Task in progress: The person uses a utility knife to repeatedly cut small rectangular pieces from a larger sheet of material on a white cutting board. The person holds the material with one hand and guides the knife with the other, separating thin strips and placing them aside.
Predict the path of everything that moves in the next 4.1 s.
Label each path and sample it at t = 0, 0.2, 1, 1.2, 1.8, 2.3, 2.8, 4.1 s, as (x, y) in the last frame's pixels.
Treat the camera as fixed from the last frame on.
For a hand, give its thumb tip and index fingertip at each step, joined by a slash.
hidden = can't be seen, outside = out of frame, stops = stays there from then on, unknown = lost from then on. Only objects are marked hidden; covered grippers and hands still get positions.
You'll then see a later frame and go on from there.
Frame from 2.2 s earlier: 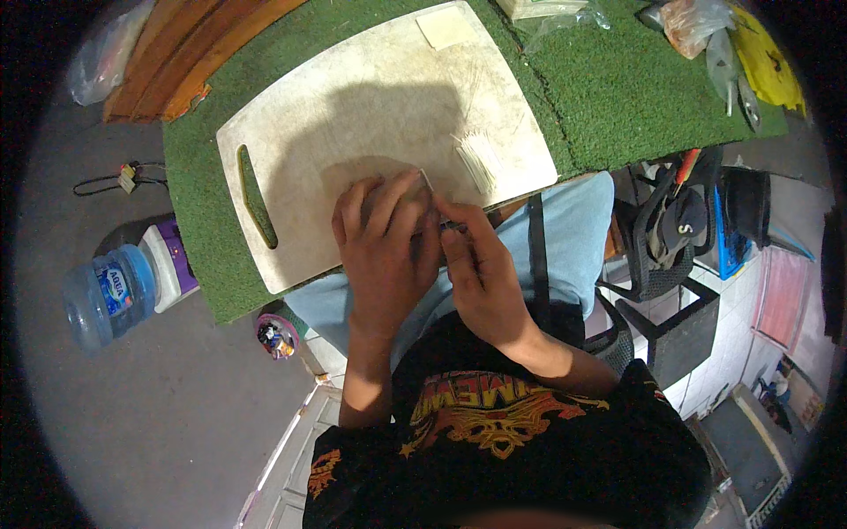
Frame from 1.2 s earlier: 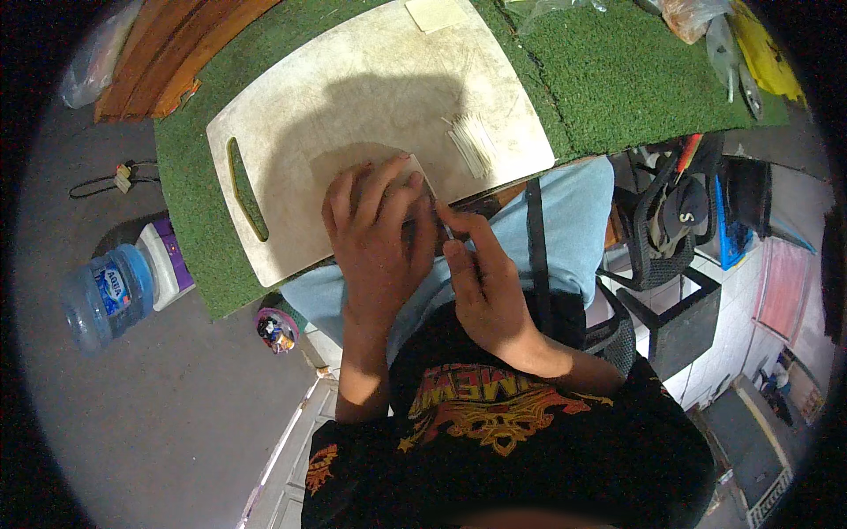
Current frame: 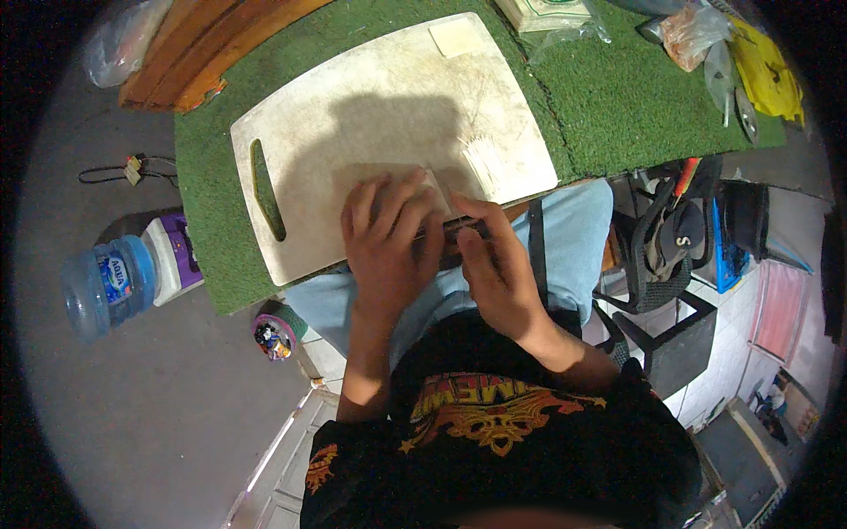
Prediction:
utility knife: (458, 214) (445, 207) (443, 207) (445, 209) (502, 192) (507, 202) (442, 211) (447, 225)
small cream rectangular piece: (429, 193) (426, 192) (424, 192) (424, 193) (445, 187) (425, 194) stops
left hand: (434, 215)/(429, 198) (434, 216)/(430, 199) (434, 217)/(429, 202) (435, 217)/(429, 199) (453, 213)/(457, 184) (433, 213)/(433, 183) (430, 218)/(430, 196) (431, 216)/(429, 194)
right hand: (465, 236)/(455, 204) (455, 227)/(445, 198) (454, 227)/(444, 200) (454, 230)/(446, 200) (503, 214)/(497, 183) (506, 225)/(500, 194) (452, 235)/(444, 207) (455, 248)/(449, 219)

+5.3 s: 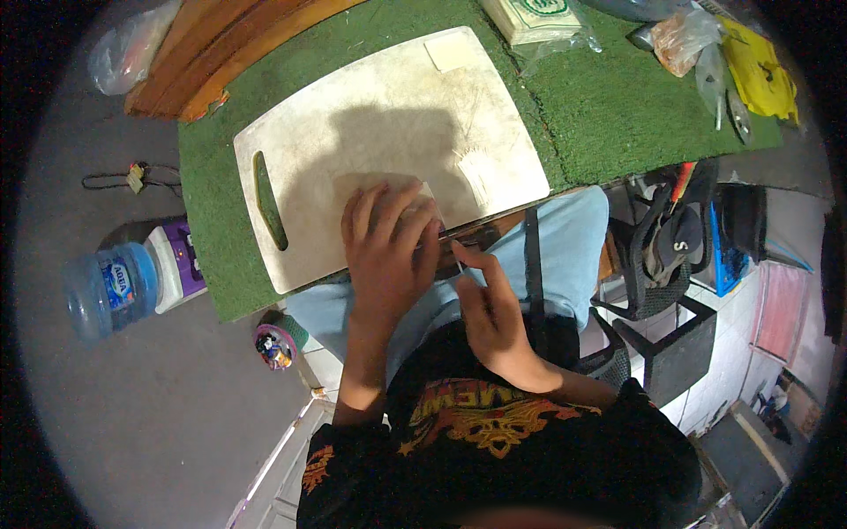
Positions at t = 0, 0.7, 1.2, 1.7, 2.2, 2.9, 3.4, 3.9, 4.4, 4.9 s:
utility knife: (458, 262) (521, 233) (454, 238) (439, 225) (438, 221) (440, 233) (443, 237) (449, 249) (457, 264) (494, 242)
small cream rectangular piece: (422, 205) (446, 195) (426, 210) (421, 207) (417, 206) (418, 211) (419, 204) (420, 203) (421, 205) (430, 204)
left hand: (431, 226)/(429, 206) (450, 221)/(459, 190) (422, 228)/(422, 211) (427, 228)/(425, 210) (425, 231)/(423, 212) (428, 236)/(424, 215) (427, 227)/(423, 205) (427, 225)/(425, 206) (426, 225)/(425, 208) (438, 228)/(443, 202)
right hand: (464, 280)/(458, 247) (520, 260)/(519, 226) (463, 263)/(453, 228) (447, 250)/(440, 218) (445, 244)/(438, 212) (447, 255)/(442, 230) (450, 261)/(445, 232) (455, 269)/(449, 241) (461, 280)/(455, 249) (492, 264)/(489, 234)

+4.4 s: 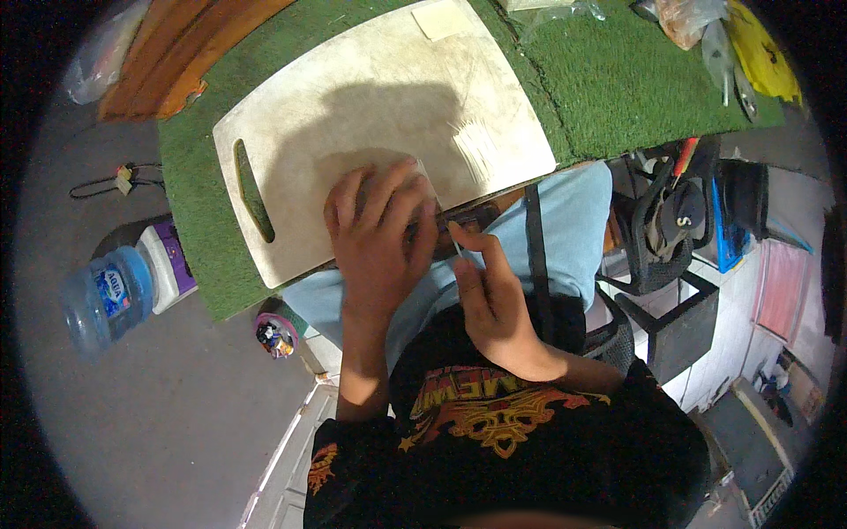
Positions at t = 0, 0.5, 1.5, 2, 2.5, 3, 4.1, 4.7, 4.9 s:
utility knife: (457, 246) (496, 221) (518, 206) (437, 207) (436, 202) (435, 206) (446, 230) (472, 252) (490, 236)
left hand: (422, 205)/(420, 187) (435, 208)/(439, 180) (431, 204)/(437, 179) (423, 210)/(419, 194) (424, 210)/(420, 191) (422, 213)/(418, 191) (425, 206)/(422, 188) (427, 208)/(422, 191) (432, 209)/(431, 185)
right hand: (462, 264)/(455, 230) (495, 245)/(490, 212) (513, 235)/(509, 199) (447, 232)/(439, 199) (445, 226)/(437, 193) (444, 227)/(438, 198) (454, 253)/(450, 219) (474, 272)/(468, 238) (491, 260)/(488, 225)

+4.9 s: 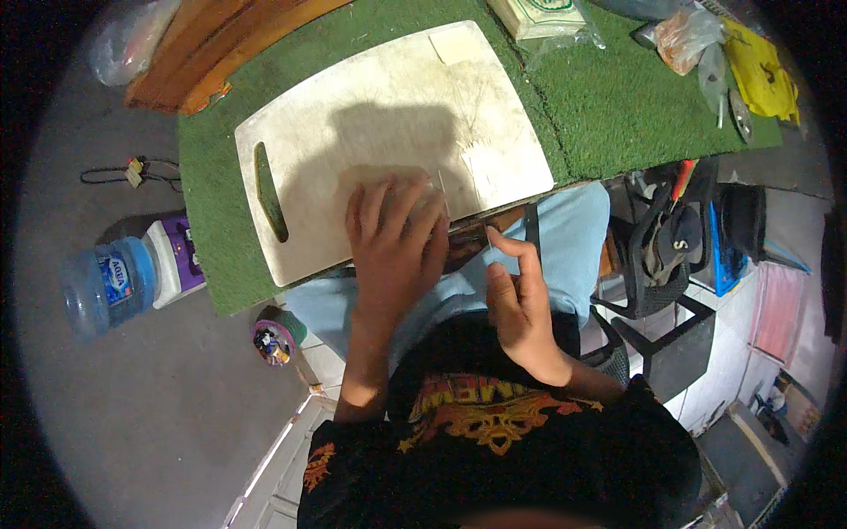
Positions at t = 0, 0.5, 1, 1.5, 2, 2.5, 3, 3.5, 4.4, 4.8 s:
utility knife: (491, 249) (517, 227) (553, 180) (478, 210) (535, 166) (477, 203) (480, 208) (480, 217) stops
small cream rectangular piece: (429, 197) (448, 197) (423, 197) stops
large cream square sheet: hidden hidden (311, 124) (311, 124) (311, 124) (311, 124) (311, 120) (315, 129) (303, 148) (303, 147)
left hand: (437, 221)/(438, 198) (455, 217)/(460, 191) (432, 215)/(433, 186) (431, 221)/(423, 197) (435, 221)/(428, 197) (435, 221)/(428, 198) (363, 167)/(340, 131) (346, 136)/(306, 108) (339, 155)/(325, 125) (338, 155)/(329, 122)
right hand: (491, 271)/(489, 238) (515, 249)/(512, 221) (553, 192)/(549, 165) (480, 238)/(475, 203) (534, 184)/(536, 155) (483, 228)/(483, 194) (482, 233)/(480, 198) (482, 242)/(478, 207) stops

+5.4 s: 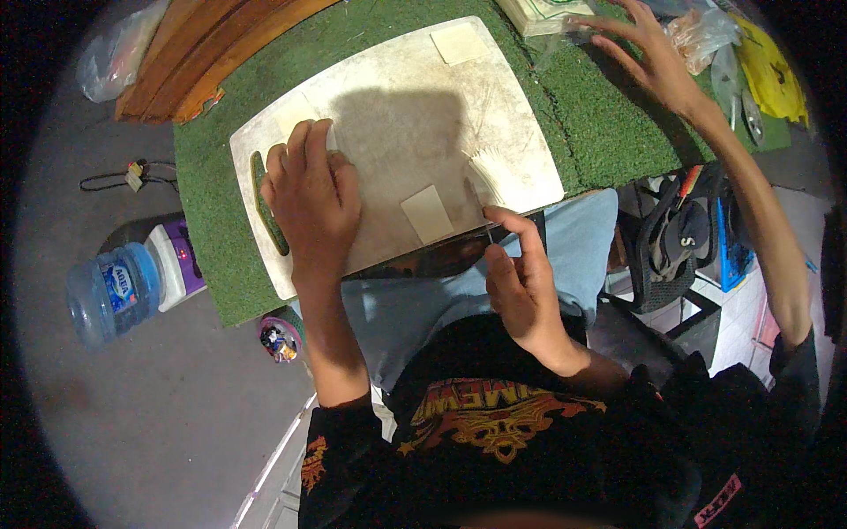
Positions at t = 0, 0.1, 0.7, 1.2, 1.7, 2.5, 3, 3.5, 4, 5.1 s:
utility knife: (487, 229) (485, 229) (480, 227) (473, 230) (447, 225) (446, 224) (450, 230) (453, 236) (459, 249) (470, 261)
left hand: (336, 161)/(328, 126) (336, 161)/(329, 126) (336, 157)/(327, 126) (427, 231)/(429, 205) (433, 235)/(433, 214) (433, 237)/(432, 211) (436, 238)/(434, 210) (438, 234)/(433, 211) stops
right hand: (488, 256)/(484, 221) (487, 256)/(484, 220) (482, 255)/(482, 214) (477, 258)/(473, 217) (456, 249)/(449, 212) (455, 245)/(447, 217) (459, 249)/(451, 222) (462, 258)/(456, 229) (467, 270)/(458, 239) (474, 287)/(472, 248)

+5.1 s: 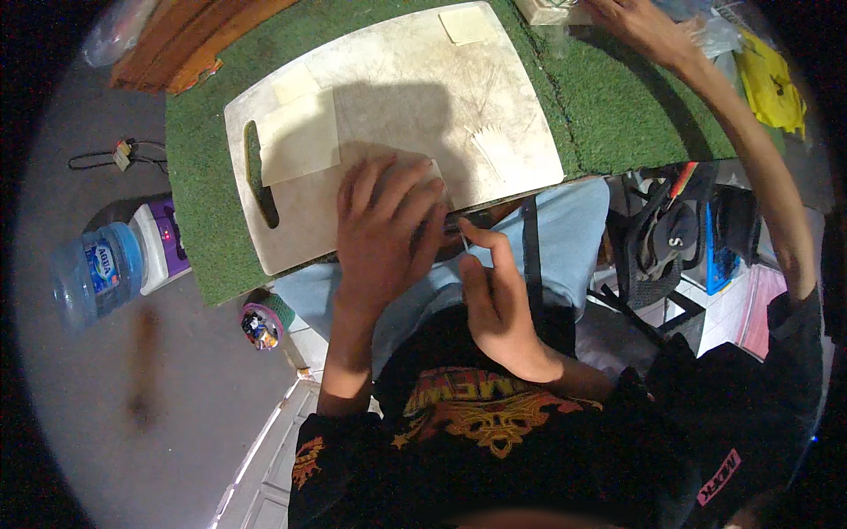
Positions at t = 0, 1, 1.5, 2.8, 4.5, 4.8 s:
utility knife: (464, 241) (511, 222) (512, 220) (450, 200) (452, 232) (458, 241)
left hand: (438, 209)/(435, 186) (463, 209)/(470, 182) (469, 209)/(470, 177) (437, 212)/(430, 187) (434, 217)/(431, 193) (433, 208)/(430, 188)
right hand: (468, 268)/(467, 228) (510, 245)/(507, 214) (511, 241)/(510, 208) (452, 226)/(447, 193) (457, 254)/(453, 222) (462, 261)/(459, 228)

